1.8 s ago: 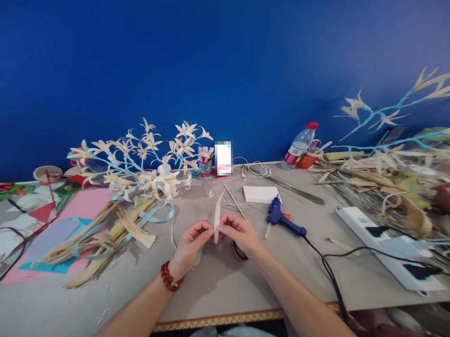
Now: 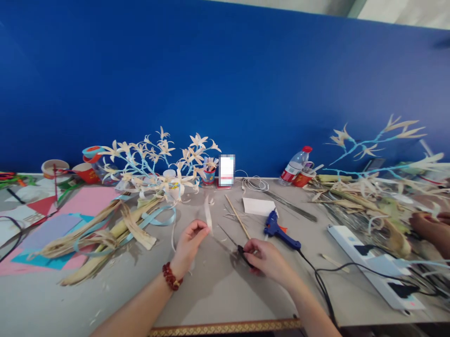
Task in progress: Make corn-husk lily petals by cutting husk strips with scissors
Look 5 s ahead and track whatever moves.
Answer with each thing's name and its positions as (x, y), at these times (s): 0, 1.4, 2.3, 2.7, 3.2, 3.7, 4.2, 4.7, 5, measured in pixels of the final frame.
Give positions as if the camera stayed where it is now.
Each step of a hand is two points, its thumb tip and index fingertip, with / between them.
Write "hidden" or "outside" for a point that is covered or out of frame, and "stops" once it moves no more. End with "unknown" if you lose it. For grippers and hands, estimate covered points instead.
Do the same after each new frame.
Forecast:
black-handled scissors: (238, 248) (224, 256) (226, 257) (230, 257) (233, 262) (235, 264) (235, 260) (230, 254) (226, 254)
pale corn-husk strip: (208, 215) (211, 217) (213, 215) (214, 219) (214, 225) (223, 228) (222, 242) (214, 230) (209, 227)
left hand: (210, 228)/(208, 232) (214, 234)/(212, 238) (214, 234)/(211, 239) (215, 235)/(211, 240) (216, 238)/(213, 240) (214, 233)/(211, 236) (216, 238)/(215, 241) (212, 232)/(214, 225) (208, 228)/(207, 225)
right hand: (244, 255)/(244, 255) (223, 261)/(229, 267) (224, 262)/(232, 268) (226, 262)/(239, 270) (233, 265)/(238, 275) (236, 271)/(243, 279) (235, 266)/(243, 273) (230, 260)/(234, 267) (225, 261)/(230, 266)

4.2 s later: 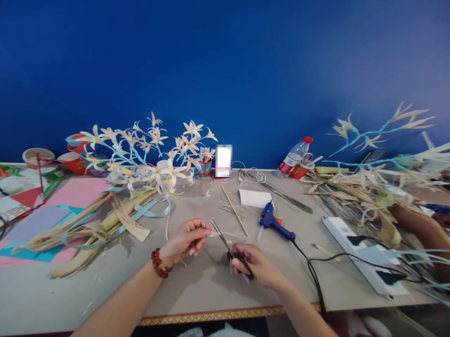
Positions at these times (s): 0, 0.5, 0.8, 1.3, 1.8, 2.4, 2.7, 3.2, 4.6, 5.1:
black-handled scissors: (230, 252) (224, 246) (220, 246) (224, 249) (228, 253) (230, 254) (230, 254) (233, 248) (216, 238) (217, 238)
pale corn-husk strip: (217, 234) (209, 222) (204, 219) (206, 222) (207, 223) (207, 225) (204, 223) (206, 224) (203, 221) (203, 221)
left hand: (210, 230)/(209, 233) (206, 225)/(209, 217) (202, 220)/(201, 217) (204, 221)/(204, 221) (204, 222)/(204, 224) (205, 223)/(204, 225) (205, 223)/(204, 226) (206, 224)/(204, 226) (205, 219)/(204, 229) (205, 220)/(204, 229)
right hand: (230, 258)/(237, 264) (224, 252)/(229, 258) (219, 253)/(225, 257) (223, 258)/(229, 261) (226, 261)/(236, 265) (227, 265)/(241, 265) (228, 266)/(243, 265) (232, 258)/(243, 264) (213, 246)/(224, 250) (214, 247)/(225, 249)

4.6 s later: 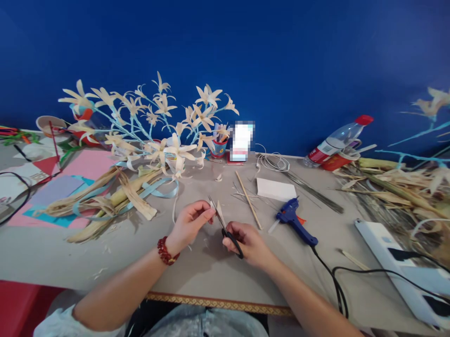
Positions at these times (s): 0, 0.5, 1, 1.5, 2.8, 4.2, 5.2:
black-handled scissors: (225, 230) (226, 230) (227, 230) (230, 234) (231, 236) (247, 217) (224, 232)
pale corn-husk strip: (212, 211) (211, 211) (212, 213) (211, 222) (211, 217) (226, 226) (207, 209)
left hand: (215, 210)/(212, 219) (214, 210)/(212, 219) (213, 210)/(211, 220) (216, 218)/(209, 225) (213, 218)/(208, 222) (228, 229)/(229, 231) (213, 214)/(211, 216)
right hand: (222, 241)/(232, 243) (222, 241)/(234, 243) (225, 238)/(235, 242) (232, 245)/(235, 244) (229, 250)/(243, 245) (233, 232)/(239, 222) (221, 245)/(229, 242)

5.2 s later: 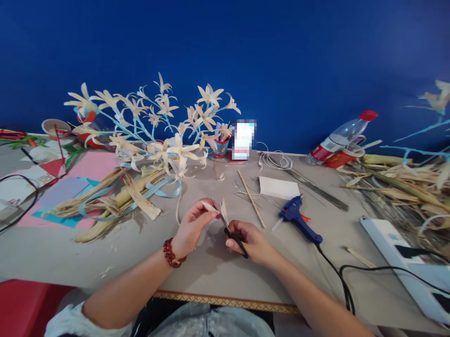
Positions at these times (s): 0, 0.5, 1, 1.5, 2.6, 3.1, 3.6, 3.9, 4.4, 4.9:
black-handled scissors: (228, 230) (229, 231) (231, 232) (233, 232) (232, 231) (231, 232) (231, 231) (231, 231) (251, 213) (249, 218)
pale corn-husk strip: (210, 208) (211, 208) (214, 212) (215, 213) (213, 209) (213, 209) (213, 208) (213, 209) (224, 223) (234, 225)
left hand: (216, 212)/(215, 215) (217, 213)/(218, 213) (220, 216)/(218, 220) (222, 218)/(222, 218) (219, 214)/(217, 218) (218, 214)/(216, 217) (218, 214)/(217, 217) (218, 214)/(217, 216) (231, 230)/(226, 233) (235, 233)/(230, 239)
right hand: (226, 243)/(233, 241) (225, 244)/(235, 241) (229, 244)/(238, 241) (231, 245)/(241, 241) (231, 244)/(238, 241) (229, 245)/(239, 242) (227, 245)/(239, 242) (227, 243)/(240, 241) (235, 230)/(241, 219) (235, 233)/(242, 221)

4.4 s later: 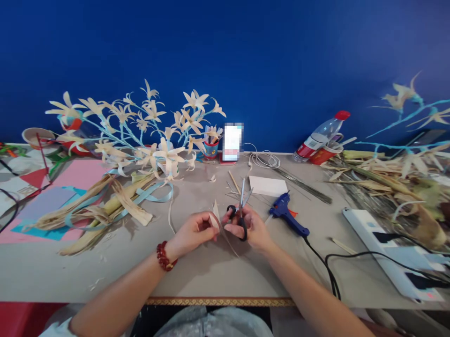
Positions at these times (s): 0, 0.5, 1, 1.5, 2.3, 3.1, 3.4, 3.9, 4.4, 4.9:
black-handled scissors: (240, 212) (239, 216) (241, 215) (239, 217) (222, 229) stops
pale corn-husk strip: (214, 223) (225, 224) (224, 227) (222, 226) (204, 206) (204, 207) (203, 207) (204, 209) (204, 209) (207, 212)
left hand: (221, 230)/(217, 233) (226, 232)/(221, 238) (220, 225)/(219, 231) (220, 222)/(220, 225) (205, 207)/(205, 209) (206, 209)/(206, 211) (206, 210)/(205, 212) (206, 209)/(205, 212) (206, 209)/(204, 213) (210, 215)/(206, 217)
right hand: (225, 229)/(231, 218) (225, 232)/(232, 220) (228, 229)/(235, 218) (227, 234)/(232, 221) (223, 240)/(225, 236) (220, 241)/(228, 236) (220, 241)/(230, 237) stops

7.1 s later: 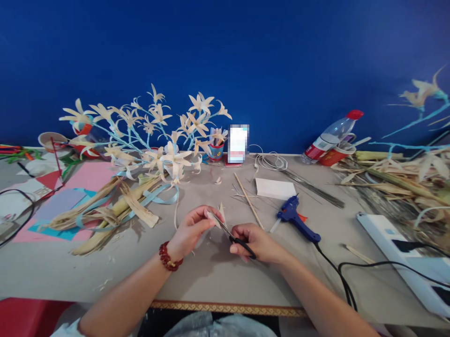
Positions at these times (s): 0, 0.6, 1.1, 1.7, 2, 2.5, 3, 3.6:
left hand: (215, 221)/(213, 223) (215, 222)/(214, 223) (215, 223)/(216, 222) (216, 224)/(219, 222) (216, 223)/(220, 220) (217, 225)/(222, 222) stops

